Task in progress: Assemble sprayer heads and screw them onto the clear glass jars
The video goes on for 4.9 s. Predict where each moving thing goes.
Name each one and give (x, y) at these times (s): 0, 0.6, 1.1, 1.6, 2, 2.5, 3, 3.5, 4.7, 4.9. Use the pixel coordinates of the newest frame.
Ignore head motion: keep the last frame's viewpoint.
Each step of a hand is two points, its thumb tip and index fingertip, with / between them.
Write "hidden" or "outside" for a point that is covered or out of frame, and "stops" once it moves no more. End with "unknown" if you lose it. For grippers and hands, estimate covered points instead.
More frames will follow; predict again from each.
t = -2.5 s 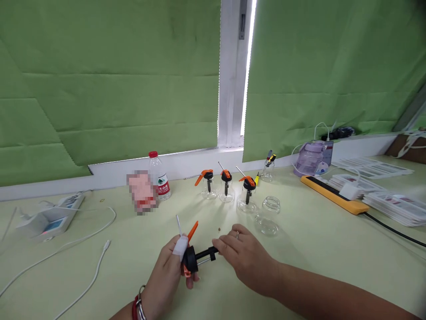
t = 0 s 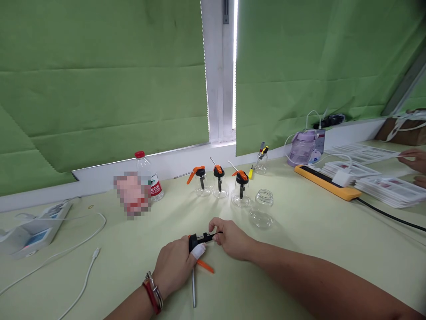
black plastic pump tube: (210, 237) (211, 235) (212, 234) (220, 229) (234, 221) (240, 215) (238, 218) (236, 225) stops
orange trigger lever: (204, 265) (204, 264) (203, 263) (198, 266) (198, 267) (198, 267) (198, 268) (197, 269) (197, 271) (192, 275)
thin metal piston rod: hidden hidden hidden (202, 236) (202, 235) (202, 235) (202, 235) (203, 235) (203, 238) (208, 243)
right hand: (216, 238)/(210, 234) (217, 237)/(210, 234) (217, 237)/(211, 234) (226, 232)/(220, 231) (238, 220)/(235, 223) (240, 211)/(243, 219) (239, 215)/(242, 222) (243, 230)/(240, 224) (216, 234)/(220, 240) (215, 246)/(222, 257)

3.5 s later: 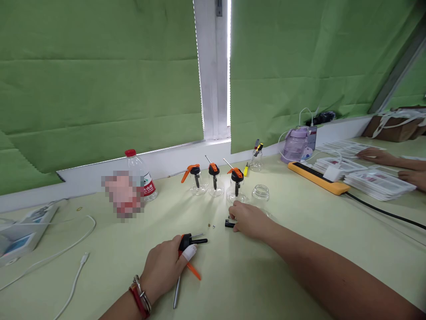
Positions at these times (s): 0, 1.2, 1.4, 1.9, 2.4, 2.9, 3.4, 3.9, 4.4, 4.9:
black sprayer head with metal nozzle: (186, 241) (186, 244) (191, 244) (208, 280) (199, 264) (191, 250) (214, 198) (190, 255) (137, 226) (137, 244)
orange trigger lever: (192, 269) (192, 272) (187, 277) (196, 288) (192, 285) (187, 282) (181, 260) (172, 251) stops
thin metal piston rod: (198, 235) (198, 237) (203, 243) (202, 239) (201, 236) (200, 230) (206, 230) stops
left hand: (192, 244)/(183, 254) (192, 247)/(182, 256) (194, 250)/(189, 255) (210, 293)/(210, 281) unknown
right hand: (238, 228)/(236, 222) (211, 233)/(215, 239) (210, 246)/(217, 257) (206, 259)/(209, 262) (207, 230)/(205, 236) (202, 241)/(202, 248) (220, 199)/(219, 194) (205, 246)/(194, 240) (219, 213)/(212, 201) (232, 184)/(229, 175)

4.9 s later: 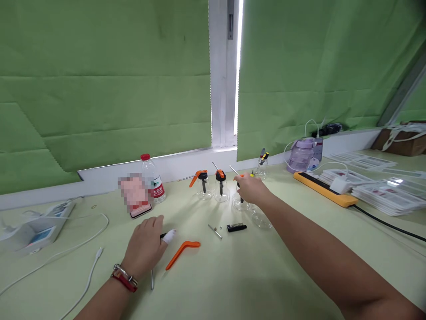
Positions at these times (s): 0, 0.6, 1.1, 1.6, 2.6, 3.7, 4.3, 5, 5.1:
orange trigger lever: (181, 250) (193, 245) (190, 253) (190, 249) stops
black sprayer head with orange trigger: (242, 182) (239, 223) (203, 287) (203, 284) (178, 257) (175, 253) (173, 249) stops
clear glass jar: (242, 203) (224, 262) outside (212, 312) (184, 303) (181, 296) (181, 292) stops
small brass nozzle tip: (230, 166) (223, 177) (207, 220) (216, 220) (217, 229) (217, 227) hidden hidden hidden
left hand: (171, 231)/(166, 225) (186, 250)/(190, 255) (190, 237)/(188, 234) (219, 301)/(221, 255) (187, 258)/(194, 245) (183, 249)/(191, 240) (182, 246)/(189, 237) stops
right hand: (239, 190)/(236, 181) (233, 230)/(227, 212) outside/(194, 257) (215, 213)/(217, 230) (216, 227)/(217, 231) (217, 225)/(218, 226) (219, 240)/(220, 247) (221, 234)/(221, 242) (220, 234)/(219, 239)

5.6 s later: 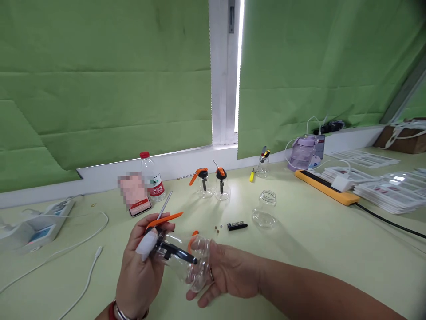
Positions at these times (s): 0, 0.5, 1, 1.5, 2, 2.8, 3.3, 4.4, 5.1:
black sprayer head with orange trigger: (154, 243) (168, 246) (168, 244) (168, 242) (159, 236) (171, 239) (189, 274) (207, 258) (206, 256)
clear glass jar: (188, 260) (199, 249) (199, 250) (198, 246) (223, 228) (287, 213) stops
left hand: (157, 227)/(159, 216) (172, 227)/(173, 242) (170, 226)/(173, 241) (171, 226)/(173, 242) (162, 223)/(162, 240) (172, 223)/(178, 235) (195, 247)/(195, 272) (218, 263)/(210, 282) (217, 261)/(205, 278)
right hand: (211, 240)/(191, 257) (204, 275)/(203, 227) (208, 257)/(199, 228) (209, 269)/(199, 230) (243, 235)/(234, 235) (279, 228)/(293, 208) (252, 274)/(237, 260) (227, 251)/(228, 259) (226, 252)/(222, 247)

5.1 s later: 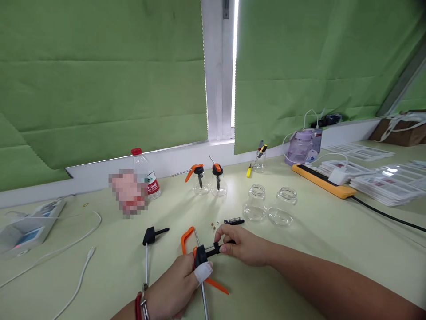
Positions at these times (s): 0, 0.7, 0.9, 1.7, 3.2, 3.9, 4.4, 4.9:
right hand: (221, 251)/(218, 245) (219, 254)/(219, 246) (218, 255)/(220, 246) (218, 253)/(219, 246) (218, 251)/(213, 240) (218, 254)/(218, 246) (218, 253)/(218, 242) (218, 252)/(224, 252)

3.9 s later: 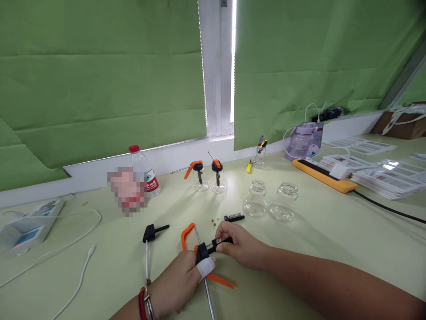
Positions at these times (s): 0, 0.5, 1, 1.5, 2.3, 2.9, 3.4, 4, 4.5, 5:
black sprayer head with orange trigger: (202, 252) (203, 252) (204, 254) (194, 240) (204, 255) (202, 253) stops
left hand: (215, 259)/(201, 275) (216, 257)/(203, 276) (214, 260)/(202, 278) (204, 246)/(196, 228) (212, 261)/(205, 268) (212, 257)/(204, 266) (212, 255)/(207, 264) (212, 254)/(210, 263) stops
right hand: (218, 250)/(219, 242) (218, 250)/(218, 238) (218, 248)/(225, 249) (220, 247)/(221, 244) (215, 238)/(220, 238) (216, 238)/(219, 235) (219, 235)/(217, 232) (218, 238)/(217, 231) stops

